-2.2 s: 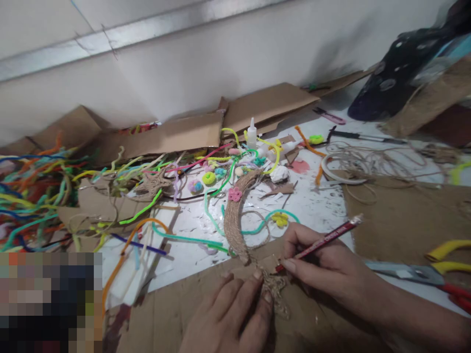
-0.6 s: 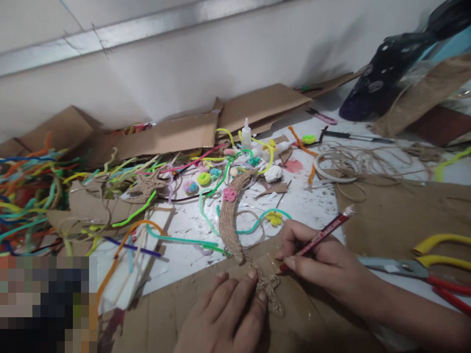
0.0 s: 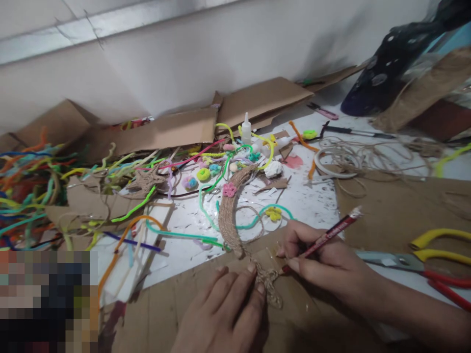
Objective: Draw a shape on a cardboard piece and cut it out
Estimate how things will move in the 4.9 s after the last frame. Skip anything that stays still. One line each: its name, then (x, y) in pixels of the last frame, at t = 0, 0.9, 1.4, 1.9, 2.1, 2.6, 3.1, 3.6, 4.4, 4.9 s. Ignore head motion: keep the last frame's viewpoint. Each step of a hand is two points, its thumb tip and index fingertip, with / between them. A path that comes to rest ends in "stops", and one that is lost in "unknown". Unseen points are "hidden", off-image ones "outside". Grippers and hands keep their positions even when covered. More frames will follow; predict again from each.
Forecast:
red pencil: (322, 241) (324, 256) (328, 263) (333, 270) (334, 274) (341, 286) (346, 294) (348, 297) (344, 310) (339, 303)
left hand: (252, 307)/(262, 288) (255, 312)/(264, 290) (254, 310)/(265, 293) (255, 315)/(266, 294) (252, 312)/(265, 290) (249, 324)/(266, 292) (251, 306)/(266, 292) (256, 308)/(268, 294) (255, 309)/(266, 296) (255, 309)/(266, 299)
right hand: (286, 262)/(296, 265) (285, 277)/(298, 281) (293, 286)/(303, 289) (297, 299)/(307, 301) (298, 301)/(308, 307) (299, 300)/(308, 313) (295, 296)/(303, 317) (288, 299)/(297, 316) (280, 312)/(294, 329) (280, 314)/(294, 328)

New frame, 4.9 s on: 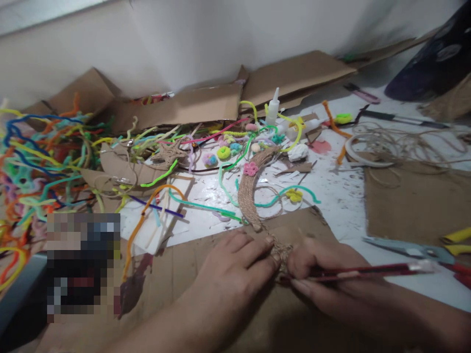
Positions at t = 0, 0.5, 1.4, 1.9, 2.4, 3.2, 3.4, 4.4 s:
red pencil: (357, 274) (358, 224) (287, 201) (278, 191) (274, 197) (268, 207) stops
left hand: (271, 271)/(282, 265) (287, 290)/(280, 269) (288, 280)/(284, 267) (280, 278)/(285, 262) unknown
right hand: (294, 278)/(307, 290) (301, 230)/(302, 237) (261, 214)/(271, 233) (258, 206)/(266, 224) (255, 211)/(264, 230) (250, 220)/(263, 238) (250, 222)/(263, 239) (247, 226)/(260, 245)

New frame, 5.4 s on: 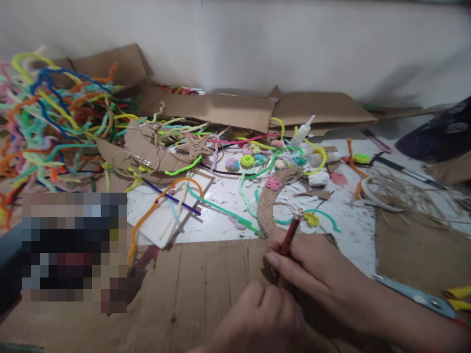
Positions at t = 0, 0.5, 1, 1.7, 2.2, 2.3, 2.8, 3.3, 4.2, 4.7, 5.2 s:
red pencil: (289, 237) (286, 239) (343, 265) (327, 324) (365, 310) (420, 291) (336, 263) (317, 257) (335, 284) (348, 290) (351, 296)
twine moon and star ornament: (266, 214) (266, 213) (266, 217) (269, 201) (268, 199) (268, 199) (267, 198) (266, 198) stops
left hand: (290, 303)/(282, 314) (289, 304)/(282, 314) (292, 307)/(295, 284) (290, 264)/(299, 269) (282, 261)/(295, 265) (282, 261)/(296, 267) (287, 259)/(299, 262) unknown
right hand: (267, 252)/(279, 272) (269, 253)/(281, 271) (335, 259)/(317, 271) (341, 312)/(307, 301) (342, 303)/(314, 295) (375, 292)/(334, 298) (285, 262)/(285, 282) (278, 259)/(278, 275) (286, 277)/(287, 296) (294, 280)/(300, 305) (296, 285)/(302, 312)

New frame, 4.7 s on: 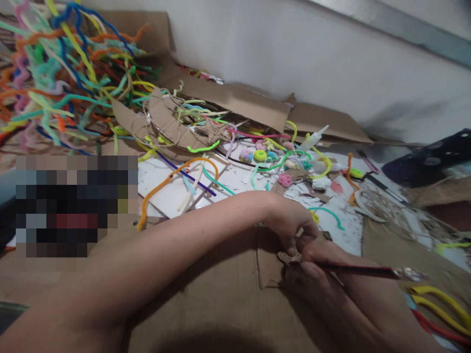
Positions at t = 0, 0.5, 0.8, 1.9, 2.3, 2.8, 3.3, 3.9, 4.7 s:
red pencil: (353, 271) (358, 274) (360, 282) (368, 298) (378, 298) (384, 290) (423, 287) outside (458, 244)
twine moon and star ornament: (278, 189) (280, 191) (281, 192) (290, 192) (295, 192) (301, 191) (306, 191) (323, 187) (349, 158)
left hand: (288, 252)/(296, 245) (289, 250)/(298, 248) (291, 253)/(299, 248) (288, 250)/(299, 250) (287, 250)/(298, 251) (288, 251)/(297, 250) (288, 251)/(298, 251) (285, 249)/(296, 243) (277, 173)/(278, 169)
right hand: (303, 261)/(306, 284) (306, 264)/(309, 289) (304, 271)/(313, 296) (314, 285)/(308, 296) (318, 283)/(313, 295) (328, 280)/(323, 293) (356, 272)/(345, 283) (408, 242)/(390, 240) (396, 213)/(358, 205)

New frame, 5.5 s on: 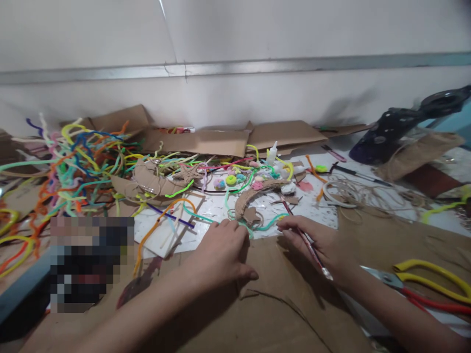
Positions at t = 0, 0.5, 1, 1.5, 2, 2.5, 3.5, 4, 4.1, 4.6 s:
red pencil: (306, 240) (303, 247) (319, 199) (276, 169) (278, 189) stops
brown cardboard piece with curved edge: (280, 270) (276, 271) (270, 225) (245, 199) (244, 206) (244, 208) stops
left hand: (257, 280)/(244, 249) (250, 293)/(243, 256) (251, 222)/(249, 214) (220, 193)/(232, 192) (222, 213)/(228, 199) (222, 216)/(235, 202) stops
right hand: (284, 229)/(277, 230) (282, 243)/(280, 243) (277, 196)/(278, 194) (254, 158)/(241, 158) (247, 189)/(245, 189) (246, 191)/(248, 196) (245, 195)/(251, 202) (245, 193)/(249, 201) (245, 192)/(249, 200) (245, 190)/(249, 197)

